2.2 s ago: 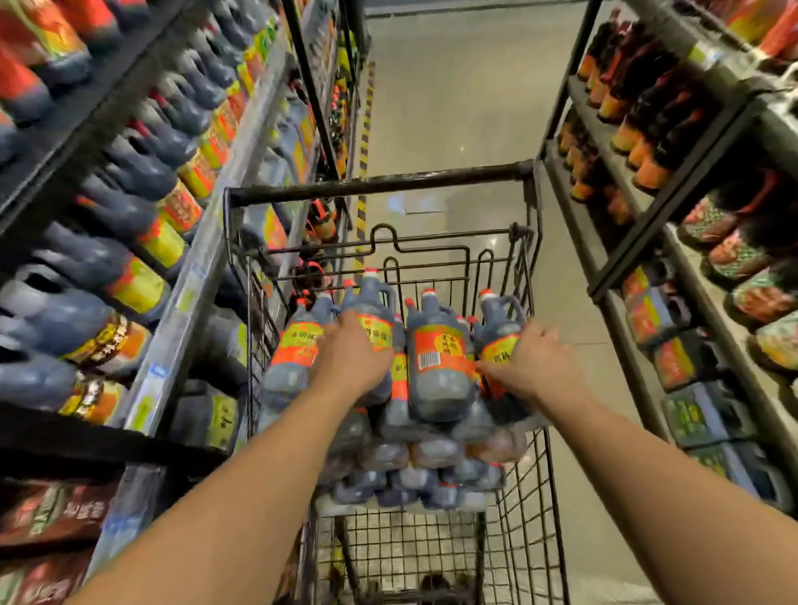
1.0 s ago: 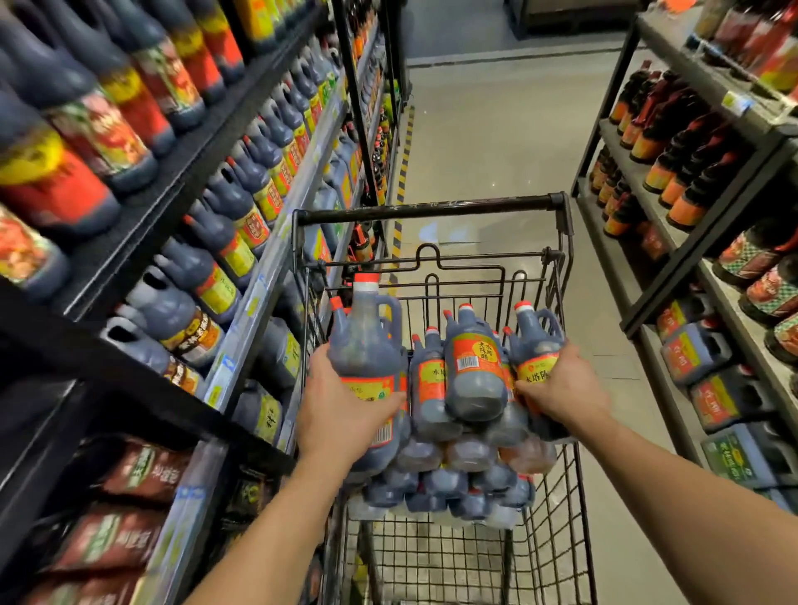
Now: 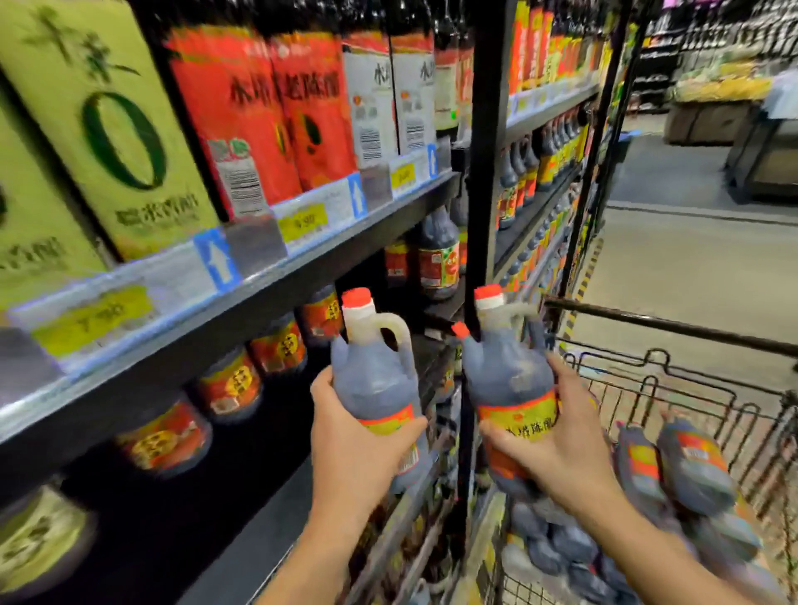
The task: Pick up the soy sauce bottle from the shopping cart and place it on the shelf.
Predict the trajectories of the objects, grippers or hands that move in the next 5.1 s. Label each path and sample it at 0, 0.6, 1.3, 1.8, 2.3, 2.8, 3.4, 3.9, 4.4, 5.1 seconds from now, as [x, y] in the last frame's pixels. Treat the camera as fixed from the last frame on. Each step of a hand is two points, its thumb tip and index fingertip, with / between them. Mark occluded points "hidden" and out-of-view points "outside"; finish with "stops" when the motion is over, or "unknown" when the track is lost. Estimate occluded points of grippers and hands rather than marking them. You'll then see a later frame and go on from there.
dark sauce jug with orange-yellow label: [378, 393] [309, 367] [308, 348] [308, 340] stops
dark sauce jug with orange-yellow label: [511, 387] [381, 324] [367, 309] [365, 305] [364, 295] stops
dark sauce jug with orange-yellow label: [576, 402] [576, 402] [576, 402] [576, 402] [576, 402] [576, 402] [576, 402] [580, 406] [578, 406] [568, 387]
dark sauce jug with orange-yellow label: [694, 464] [694, 464] [694, 464] [694, 464] [694, 464] [694, 464] [694, 464] [686, 461] [689, 459] [691, 423]
left hand: [425, 419]/[358, 369] [349, 373]/[259, 359] [345, 367]/[265, 345] [346, 352]/[270, 337] [368, 390]/[332, 402] [513, 436]/[465, 389] [613, 439]/[580, 410] [605, 416]/[561, 383] [603, 419]/[563, 402] [607, 419]/[554, 366]
right hand: [476, 426]/[528, 351] [367, 346]/[391, 294] [362, 329]/[362, 287] [351, 329]/[355, 285] [377, 350]/[403, 297] [565, 460]/[585, 430] [711, 458]/[743, 452] [668, 424]/[683, 432] [669, 431]/[687, 444] [663, 437]/[694, 412]

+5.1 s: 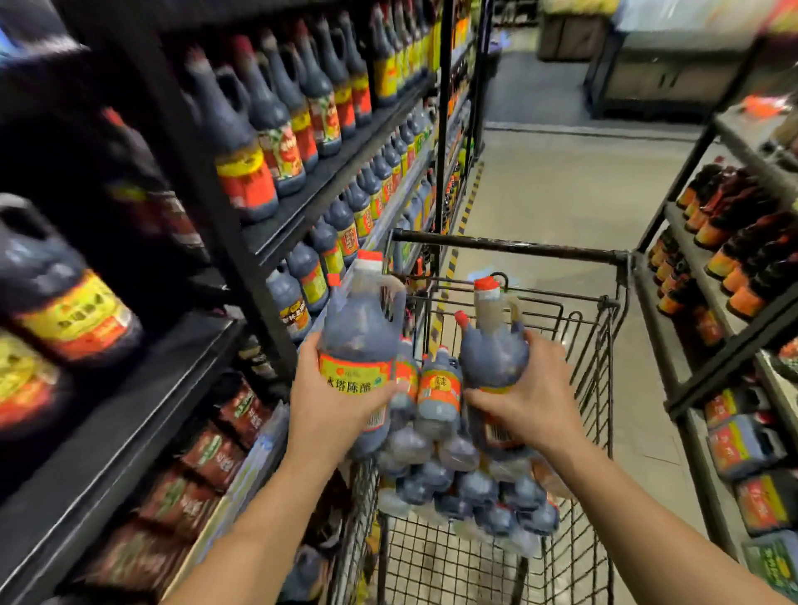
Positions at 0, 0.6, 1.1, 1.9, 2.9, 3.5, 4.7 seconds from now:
dark sauce jug with orange-yellow label: [359, 355] [37, 405] [2, 396] [43, 360] [14, 361] stops
dark sauce jug with orange-yellow label: [494, 368] [267, 353] [124, 317] [123, 293] stops
dark sauce jug with orange-yellow label: [549, 417] [549, 417] [549, 417] [549, 417] [549, 417] [549, 417] [549, 397]
left hand: [401, 387]/[345, 331] [139, 432]/outside [75, 416]/outside [114, 384]/[39, 386] [340, 409]/[307, 374] [453, 415]/[438, 391] [511, 400]/[467, 378]
right hand: [466, 391]/[500, 354] [227, 411]/[270, 302] [84, 363]/[122, 262] [97, 338]/[141, 233] [423, 372]/[450, 341] [524, 399]/[552, 400] [526, 398]/[566, 388]

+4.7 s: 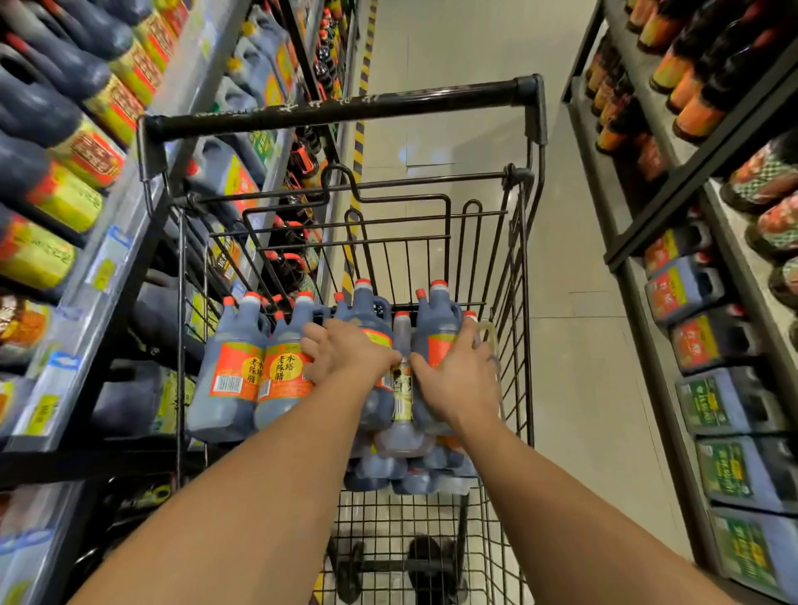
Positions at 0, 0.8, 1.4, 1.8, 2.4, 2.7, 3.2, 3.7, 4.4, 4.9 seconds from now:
dark sauce jug with orange-yellow label: [369, 353] [290, 373] outside hidden hidden hidden hidden hidden hidden hidden
dark sauce jug with orange-yellow label: [439, 353] [425, 361] outside hidden hidden hidden hidden hidden hidden hidden
left hand: [400, 352]/[338, 334] [330, 403]/[239, 338] outside unknown
right hand: [416, 351]/[472, 317] [391, 369]/[453, 318] outside/[48, 434] unknown

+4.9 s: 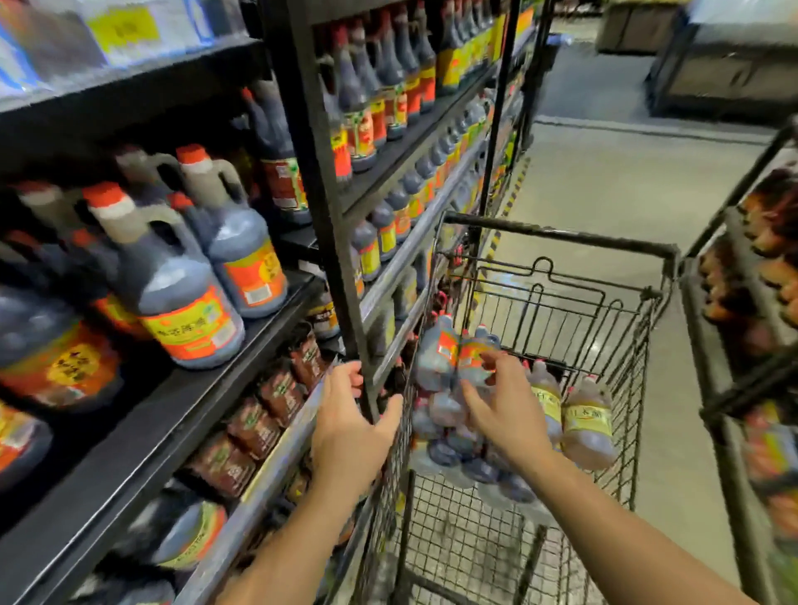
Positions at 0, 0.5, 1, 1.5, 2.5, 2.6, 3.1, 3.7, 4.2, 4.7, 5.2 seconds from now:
dark sauce jug with orange-yellow label: [436, 354] [436, 354] [441, 345] [441, 348] [437, 348] [415, 350] [170, 422] outside outside outside outside
dark sauce jug with orange-yellow label: [475, 362] [475, 362] [472, 363] [509, 357] [520, 352] [506, 349] [333, 363] [83, 399] [82, 367] [78, 363] [90, 374]
left hand: [397, 399]/[366, 369] [476, 382]/[449, 359] [449, 363]/[435, 351] [463, 356]/[426, 333] [476, 379]/[424, 322] [457, 387]/[399, 324] [241, 470]/[102, 393] [22, 523]/outside [8, 519]/outside [24, 507]/outside [47, 492]/outside
right hand: [463, 381]/[479, 358] [526, 381]/[541, 369] [453, 348]/[497, 353] [495, 363]/[513, 355] [496, 386]/[540, 333] [480, 388]/[528, 326] [297, 425]/[348, 324] [23, 493]/[114, 345] [32, 438]/[117, 328] [28, 433]/[119, 317] [77, 440]/[134, 324]

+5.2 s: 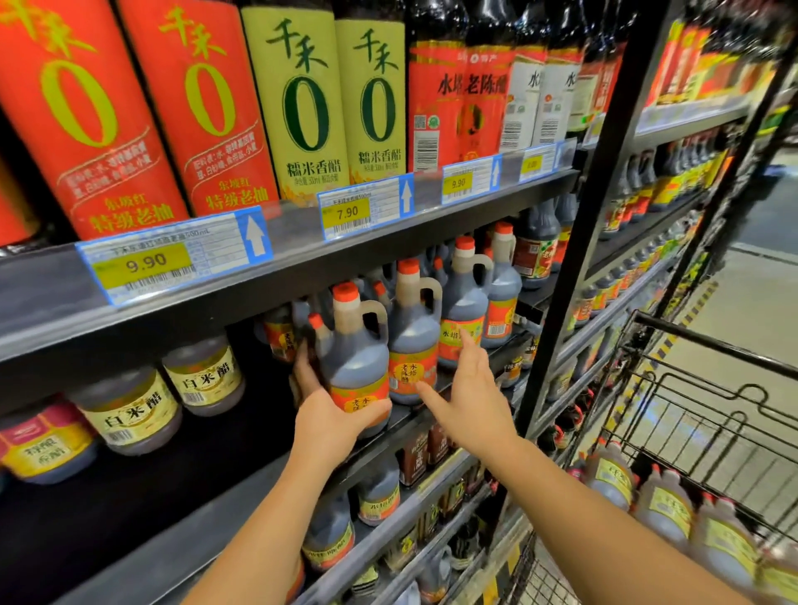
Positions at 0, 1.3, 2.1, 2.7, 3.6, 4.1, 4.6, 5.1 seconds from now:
pale vinegar jug with yellow label: [610, 476] [610, 476] [605, 483] [620, 478] [601, 475] [464, 489] [219, 509] [122, 483]
pale vinegar jug with yellow label: [721, 543] [721, 543] [723, 540] [717, 537] [723, 512] [587, 482] [356, 494] [236, 436]
left hand: [386, 403]/[314, 346] [665, 511]/[629, 463] [634, 496]/[588, 457] [645, 504]/[608, 459] [634, 541]/[596, 454] [514, 583]/[454, 461] [271, 580]/[190, 489] [174, 517]/[87, 462]
right hand: [414, 378]/[460, 321] [724, 532]/[754, 530] [698, 519]/[758, 526] [695, 522]/[749, 530] [687, 515]/[758, 494] [546, 526]/[602, 433] [318, 553]/[372, 426] [193, 487]/[252, 403]

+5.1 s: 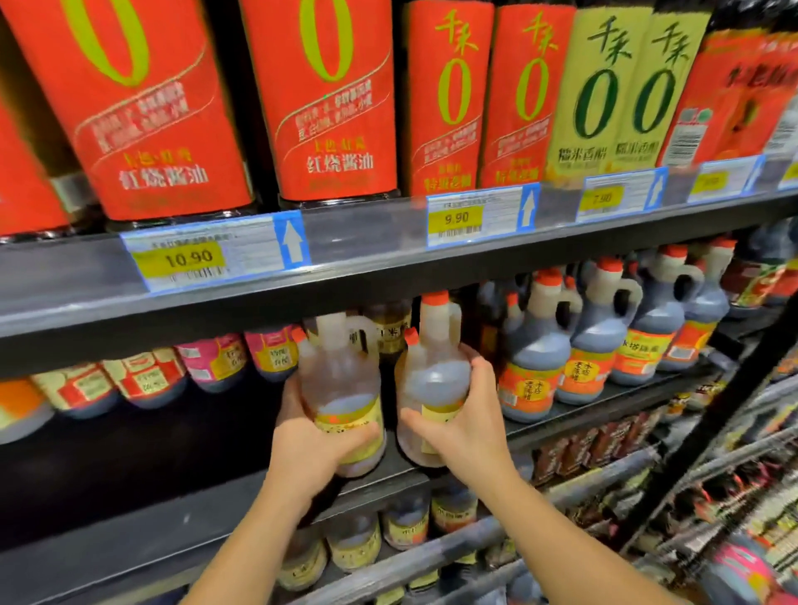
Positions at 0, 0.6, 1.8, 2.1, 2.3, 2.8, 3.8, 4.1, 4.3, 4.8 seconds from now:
pale vinegar jug with yellow label: [340, 393] [345, 363] [353, 364] [353, 364] [353, 364] hidden hidden hidden hidden hidden
pale vinegar jug with yellow label: [434, 380] [418, 355] [417, 343] [417, 343] [417, 343] hidden hidden hidden hidden hidden
left hand: [378, 430]/[324, 369] [378, 393]/[325, 336] [432, 440]/[383, 392] [610, 490]/[569, 425] [735, 532]/[707, 470] outside outside outside outside outside
right hand: [400, 411]/[450, 357] [399, 377]/[433, 318] [465, 429]/[504, 366] [635, 474]/[667, 432] [762, 530]/[795, 498] outside outside outside outside outside

